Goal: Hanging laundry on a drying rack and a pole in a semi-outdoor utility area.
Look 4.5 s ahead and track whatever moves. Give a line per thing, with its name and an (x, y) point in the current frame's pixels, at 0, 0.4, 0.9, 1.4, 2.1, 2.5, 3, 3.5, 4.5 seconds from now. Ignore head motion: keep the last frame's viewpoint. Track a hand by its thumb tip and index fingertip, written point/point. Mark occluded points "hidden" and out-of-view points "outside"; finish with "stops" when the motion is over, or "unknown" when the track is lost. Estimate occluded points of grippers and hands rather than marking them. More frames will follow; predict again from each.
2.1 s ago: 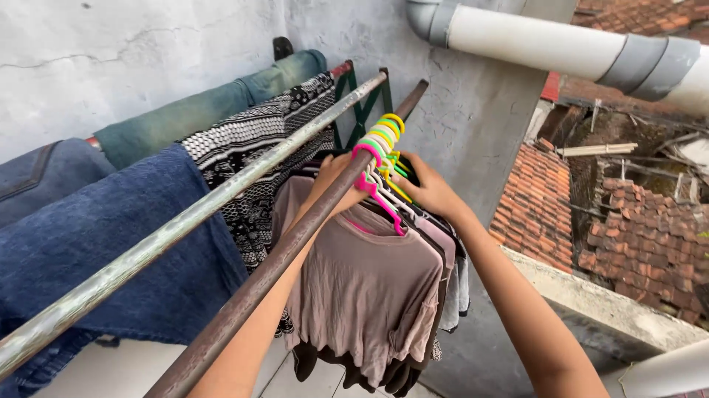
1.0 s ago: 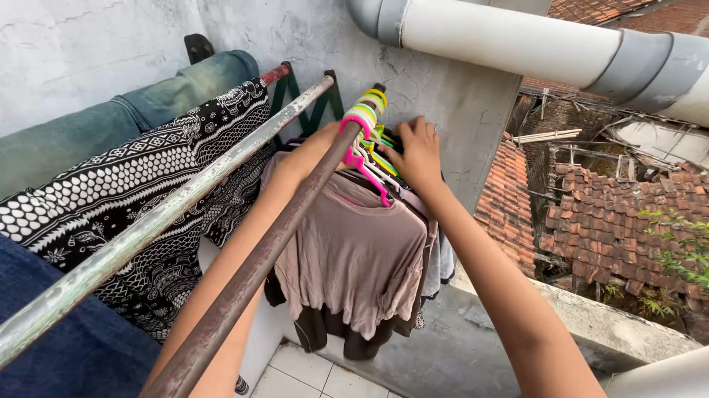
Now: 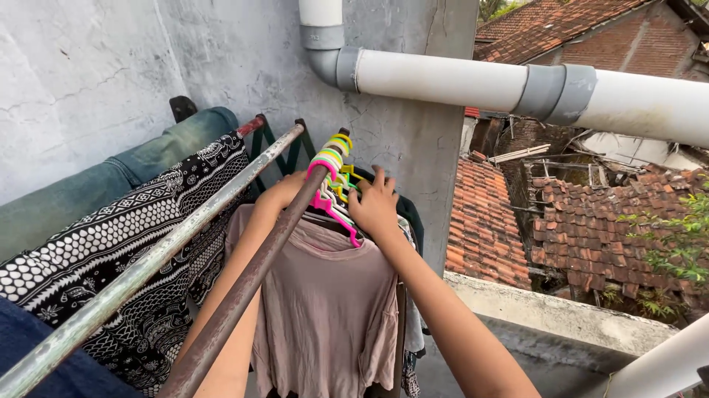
bunch of clothes on colorful hangers, mauve shirt in front: (330, 290) (329, 288) (328, 287) (326, 295) (328, 303) (330, 304) (329, 305) (323, 315) (319, 305)
left hand: (326, 191)/(317, 169) (323, 182)/(321, 177) (324, 187)/(327, 192) (320, 191)/(322, 195) (318, 195)/(320, 198) (317, 196)/(322, 198) (310, 197)/(311, 195) (311, 195)/(306, 192) (304, 205)/(304, 200)
right hand: (353, 191)/(360, 188) (352, 191)/(358, 189) (353, 196)/(355, 187) (353, 199)/(355, 193) (359, 206)/(358, 200) (359, 209)/(358, 202) (356, 211)/(355, 207) (354, 208)/(352, 201) (328, 210)/(343, 208)

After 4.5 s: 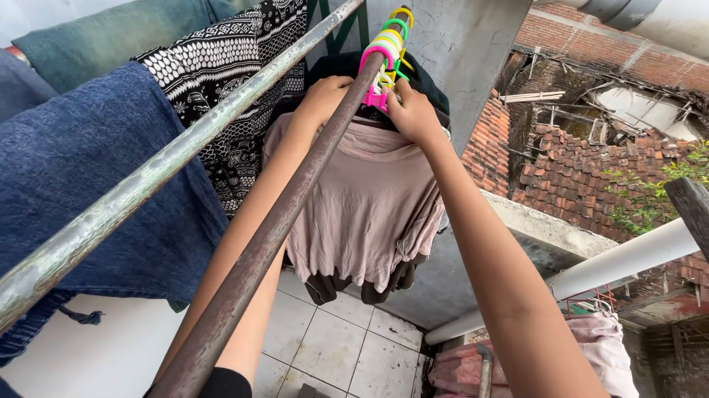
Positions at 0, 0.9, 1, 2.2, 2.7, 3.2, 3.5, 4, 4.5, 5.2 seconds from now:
bunch of clothes on colorful hangers, mauve shirt in front: (360, 186) (351, 203) (350, 203) (349, 210) (346, 217) (350, 225) (350, 224) (347, 237) (346, 251) (349, 250)
left hand: (358, 87)/(354, 85) (350, 87)/(350, 84) (348, 91)/(347, 87) (346, 93)/(346, 91) (344, 98)/(345, 94) (345, 101)/(347, 98) (344, 103)/(343, 103) (343, 108)/(343, 107) (345, 119)/(347, 123) (348, 130)/(342, 127)
right hand: (385, 93)/(396, 95) (393, 100)/(393, 103) (391, 103)/(392, 104) (389, 109)/(386, 112) (388, 116)/(389, 116) (390, 122)/(388, 119) (392, 125)/(390, 118) (390, 135)/(395, 136) (391, 147)/(391, 133) (391, 153)/(400, 147)

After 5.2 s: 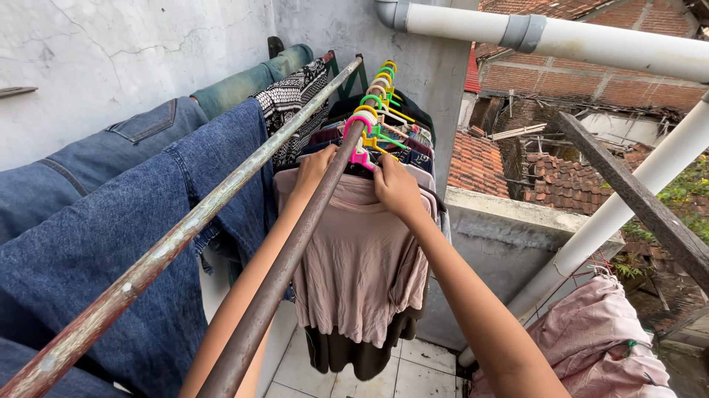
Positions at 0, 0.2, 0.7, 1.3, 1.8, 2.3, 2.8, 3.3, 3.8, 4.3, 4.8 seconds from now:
bunch of clothes on colorful hangers, mauve shirt in front: (354, 249) (356, 253) (351, 267) (353, 255) (352, 255) (350, 256) (351, 257) (360, 219) (364, 171) (365, 159) (367, 160)
left hand: (342, 155)/(337, 155) (338, 156)/(336, 158) (337, 164)/(330, 163) (335, 163)/(333, 160) (328, 169)/(333, 161) (331, 160)/(333, 156) (335, 170)/(335, 158) (352, 147)/(347, 123) (350, 116)/(352, 93) (357, 106)/(358, 92) (359, 120)/(352, 101)
right hand: (375, 167)/(382, 163) (375, 173)/(381, 169) (375, 180)/(380, 173) (373, 178)/(379, 175) (370, 183)/(377, 177) (368, 190)/(376, 174) (367, 193)/(377, 175) (375, 151)/(380, 131) (378, 118)/(387, 102) (376, 110)/(389, 90) (374, 118)/(386, 106)

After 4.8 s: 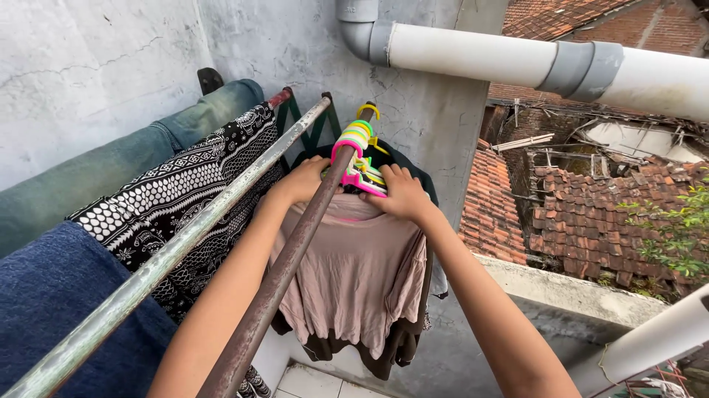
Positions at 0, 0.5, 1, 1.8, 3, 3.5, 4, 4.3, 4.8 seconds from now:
bunch of clothes on colorful hangers, mauve shirt in front: (352, 256) (339, 321) (326, 374) outside (331, 366) (336, 389) outside outside outside
left hand: (341, 194)/(331, 162) (331, 224)/(328, 199) (314, 247)/(310, 216) (303, 295)/(292, 257) (317, 268)/(309, 220) (308, 278)/(309, 250) (285, 359)/(304, 328) outside/(300, 371) outside
right hand: (362, 197)/(381, 174) (359, 231)/(377, 199) (355, 264)/(371, 226) (352, 306)/(363, 257) (352, 274)/(364, 215) (349, 301)/(361, 256) (351, 379)/(361, 321) outside/(362, 368) outside

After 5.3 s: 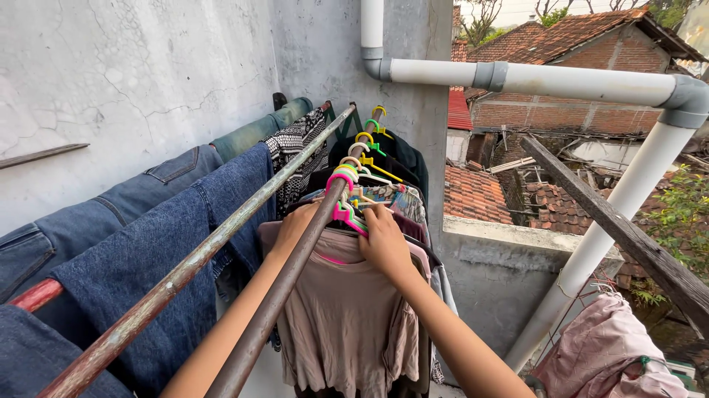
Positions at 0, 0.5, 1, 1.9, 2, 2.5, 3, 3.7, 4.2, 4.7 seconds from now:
bunch of clothes on colorful hangers, mauve shirt in front: (348, 304) (345, 325) (333, 347) (330, 364) (332, 368) (328, 371) (327, 370) outside outside outside
left hand: (327, 214)/(335, 202) (325, 228)/(329, 220) (313, 242)/(325, 222) (304, 266)/(309, 253) (304, 268)/(308, 254) (304, 267)/(311, 250) (295, 275)/(303, 257) (289, 299)/(291, 280) (281, 306)/(283, 291) (293, 289)/(297, 266)
right hand: (362, 234)/(365, 214) (363, 248)/(363, 221) (356, 261)/(358, 234) (358, 286)/(356, 252) (357, 287)/(357, 254) (356, 285)/(358, 258) (340, 288)/(353, 267) (339, 319)/(345, 292) (342, 325)/(341, 307) (347, 326)/(350, 305)

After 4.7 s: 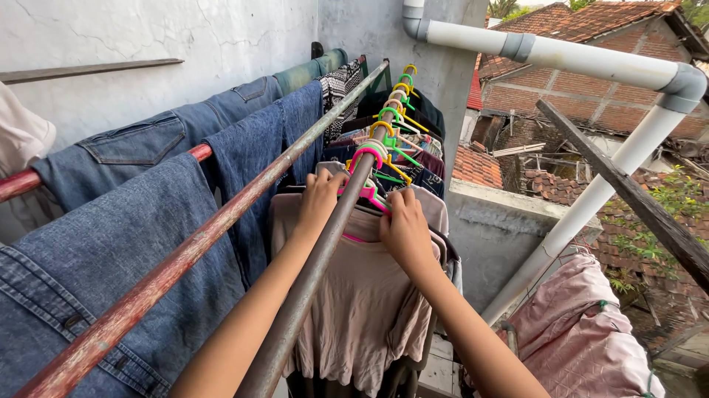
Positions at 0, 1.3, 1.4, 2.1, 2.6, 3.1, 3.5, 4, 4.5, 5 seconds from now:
bunch of clothes on colorful hangers, mauve shirt in front: (357, 283) (360, 299) (360, 302) (361, 306) (362, 315) (364, 341) (364, 345) (359, 361) (356, 371) outside
left hand: (343, 193)/(347, 177) (345, 213)/(341, 201) (345, 214)/(341, 202) (338, 215)/(339, 203) (339, 223)/(336, 209) (342, 246)/(334, 231) (333, 253)/(336, 228) (326, 265)/(330, 249) (311, 282)/(314, 264) (303, 300)/(316, 281)
right hand: (386, 216)/(390, 201) (388, 229)/(390, 217) (388, 230)/(390, 219) (385, 234)/(389, 222) (385, 238)/(394, 235) (389, 259)/(395, 254) (386, 266)/(387, 261) (389, 286)/(373, 257) (376, 299)/(379, 290) (374, 337)/(391, 329)

